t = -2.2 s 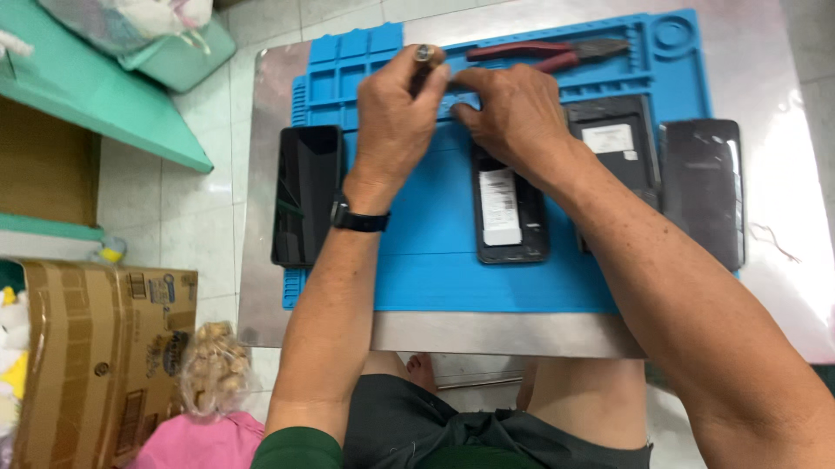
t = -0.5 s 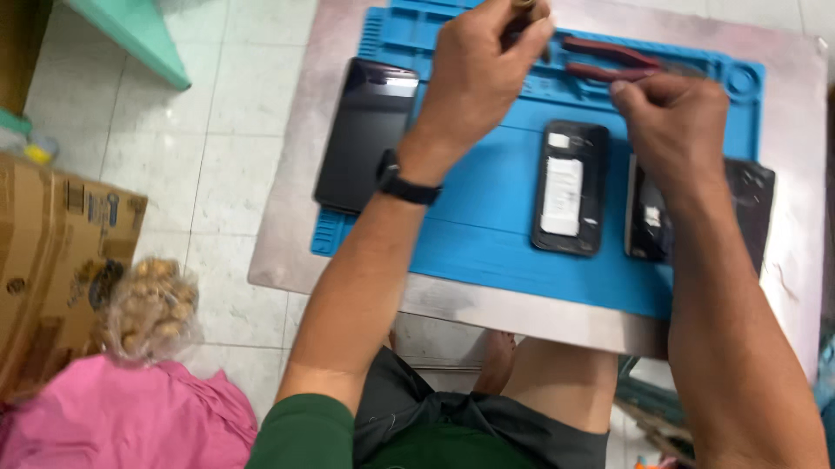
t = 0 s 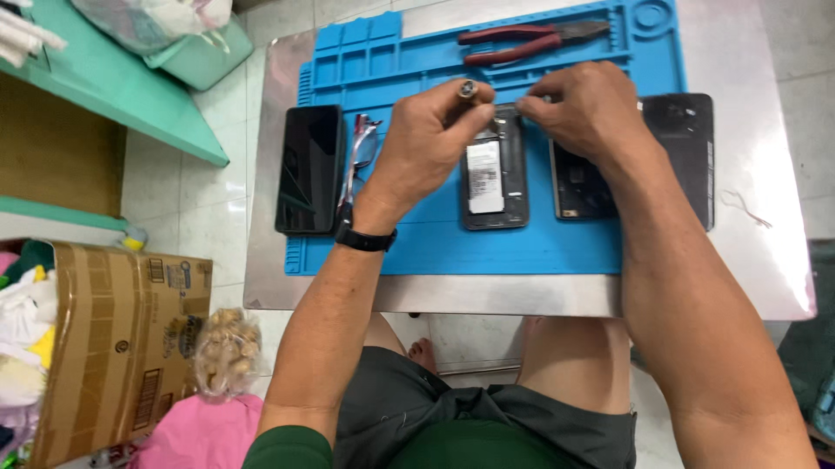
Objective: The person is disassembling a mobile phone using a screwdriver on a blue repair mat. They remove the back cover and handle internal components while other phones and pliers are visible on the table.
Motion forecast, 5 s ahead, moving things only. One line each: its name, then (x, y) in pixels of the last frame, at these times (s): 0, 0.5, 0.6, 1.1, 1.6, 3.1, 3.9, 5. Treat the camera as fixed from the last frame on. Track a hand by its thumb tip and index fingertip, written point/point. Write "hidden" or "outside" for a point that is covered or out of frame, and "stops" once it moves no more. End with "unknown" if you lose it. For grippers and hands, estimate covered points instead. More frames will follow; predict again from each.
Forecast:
brass precision screwdriver: (465, 100) (472, 90) (472, 89) (490, 81) (475, 80) (482, 90) (481, 85) (489, 90)
left hand: (492, 106)/(496, 109) (500, 99)/(505, 99) (500, 99)/(504, 98) (510, 98)/(513, 104) (496, 96)/(508, 95) (519, 90)/(514, 84) (512, 103)/(509, 85) (508, 112)/(520, 90)

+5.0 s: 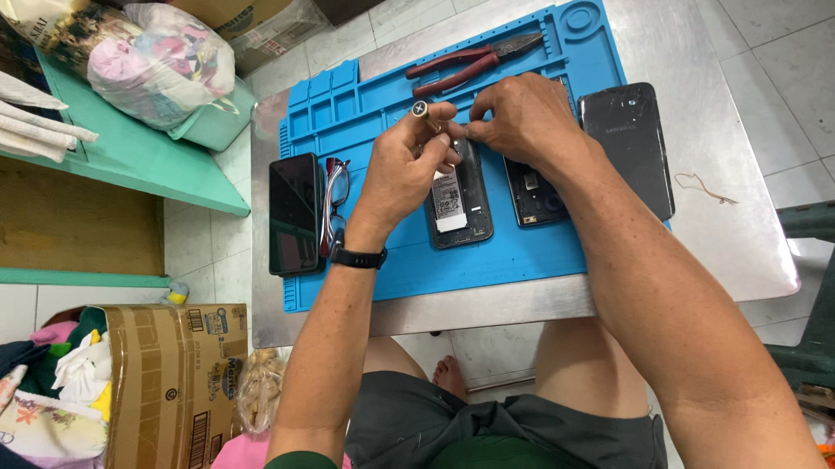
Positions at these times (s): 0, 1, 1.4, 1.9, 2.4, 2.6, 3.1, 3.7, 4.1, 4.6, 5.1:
brass precision screwdriver: (428, 120) (415, 129) (416, 122) (426, 117) (412, 138) (408, 137) (344, 109) (335, 107) (295, 113) (319, 138) (427, 201)
left hand: (449, 136)/(457, 114) (445, 124)/(438, 113) (447, 124)/(441, 124) (445, 129)/(448, 114) (453, 118)/(416, 163) (448, 116)/(410, 163) (367, 78)/(351, 133) (351, 86)/(340, 126) (307, 90)/(307, 132) (341, 135)/(340, 162) (445, 203)/(446, 215)
right hand: (464, 127)/(476, 120) (469, 125)/(475, 119) (473, 119)/(474, 120) (469, 123)/(474, 122) (467, 127)/(474, 121) (466, 128)/(475, 120) (455, 121)/(448, 112) (391, 107)/(397, 108) (395, 105)/(409, 110) (466, 118)/(476, 122) (475, 152)/(483, 141)

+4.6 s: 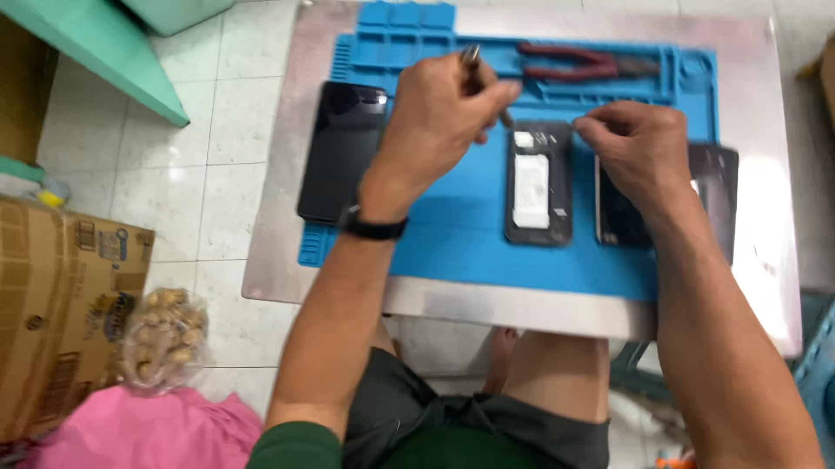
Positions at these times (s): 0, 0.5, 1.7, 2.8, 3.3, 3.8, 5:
brass precision screwdriver: (481, 81) (560, 193) (551, 174) (583, 151) (582, 154) (578, 153) hidden
left hand: (514, 89)/(489, 118) (578, 202)/(570, 213) (573, 184)/(566, 180) (596, 169)/(575, 179) (597, 175)/(604, 148) (616, 166)/(566, 179) (537, 203)/(533, 155)
right hand: (576, 119)/(581, 127) (563, 155)/(569, 147) (564, 152)/(570, 146) (566, 152)/(568, 147) (570, 152)/(568, 148) (597, 123)/(606, 117) (564, 141)/(562, 107)

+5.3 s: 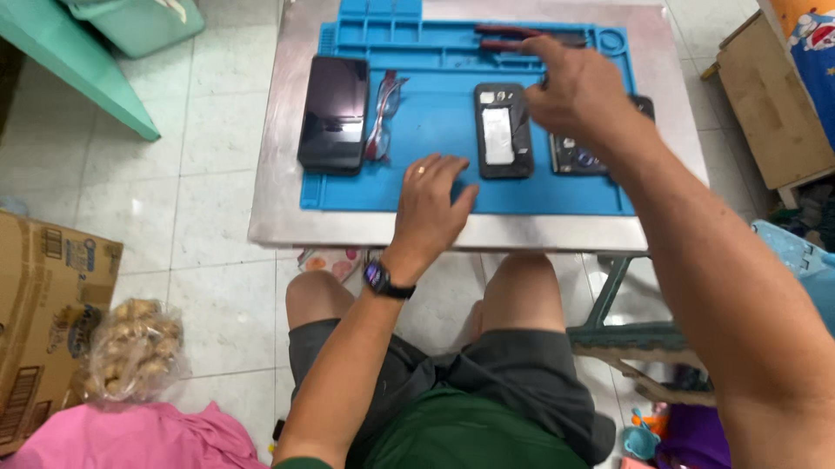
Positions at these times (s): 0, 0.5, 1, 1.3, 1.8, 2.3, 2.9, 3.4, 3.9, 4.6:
brass precision screwdriver: hidden (529, 113) (537, 90) hidden hidden hidden hidden (555, 206) hidden hidden
left hand: (475, 191)/(469, 167) (479, 192)/(471, 167) (477, 198)/(472, 184) (472, 270)/(466, 224) (463, 264)/(476, 249) (489, 271)/(492, 259) (479, 362)/(476, 315) (516, 235)/(518, 231) (517, 218)/(502, 215) (504, 230)/(522, 213)
right hand: (535, 85)/(520, 52) (537, 79)/(523, 65) (532, 87)/(522, 60) (516, 95)/(510, 85) (522, 111)/(509, 89) (535, 137)/(541, 118) (527, 195)/(505, 163) (530, 193)/(531, 176) unknown

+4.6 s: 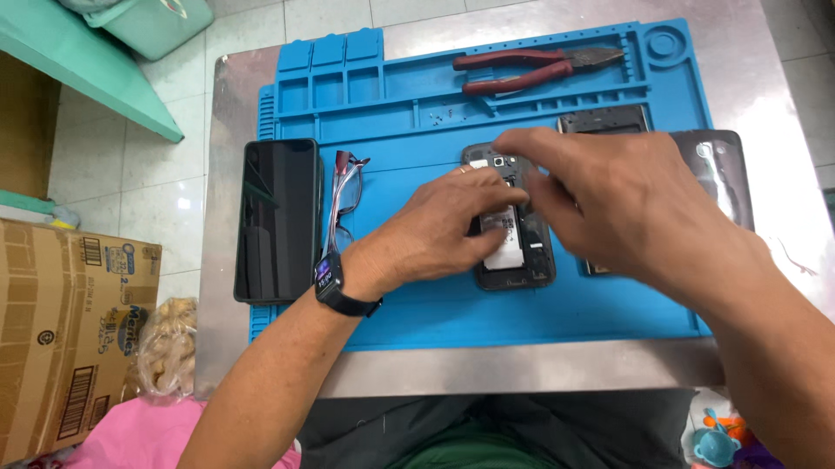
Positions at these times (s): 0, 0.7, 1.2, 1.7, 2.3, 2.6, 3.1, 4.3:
brass precision screwdriver: hidden hidden (536, 202) (559, 194) (565, 185) hidden hidden hidden
right hand: (538, 177)/(506, 145) (552, 194)/(521, 151) (541, 184)/(533, 151) (542, 195)/(511, 141) (556, 187)/(524, 132) (556, 185)/(524, 132) (554, 179)/(522, 133) (552, 189)/(509, 142)

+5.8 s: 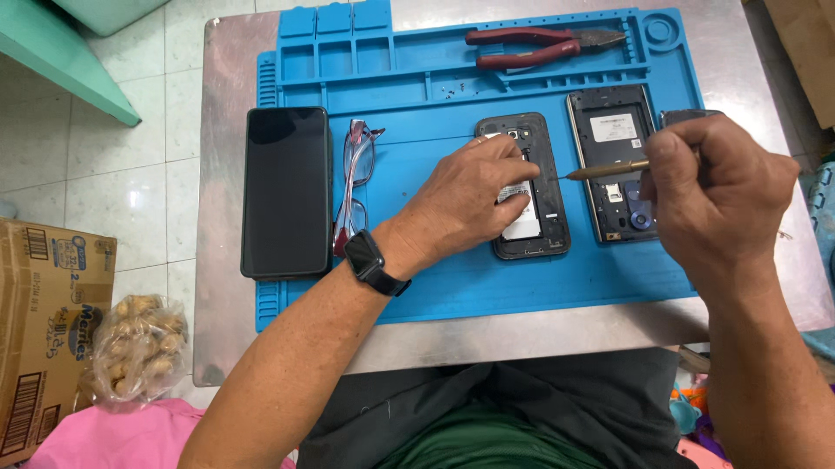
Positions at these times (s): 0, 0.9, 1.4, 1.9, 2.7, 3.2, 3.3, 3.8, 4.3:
brass precision screwdriver: (624, 167) (604, 172) (603, 168) (600, 170) (583, 173) (591, 172) (591, 168) (645, 147) (625, 288)
left hand: (523, 194)/(538, 175) (523, 194)/(536, 177) (525, 195)/(537, 173) (525, 197)/(536, 174) (524, 197)/(535, 180) (525, 196)/(538, 172) (530, 196)/(541, 162) (478, 120)/(462, 144) (471, 63)/(442, 82)
right hand: (659, 129)/(655, 159) (633, 141)/(630, 157) (630, 136)/(610, 127) (623, 141)/(606, 131) (561, 167)/(555, 129) (586, 154)/(584, 116) (588, 146)/(585, 108) (669, 127)/(684, 76) (659, 268)/(657, 243)

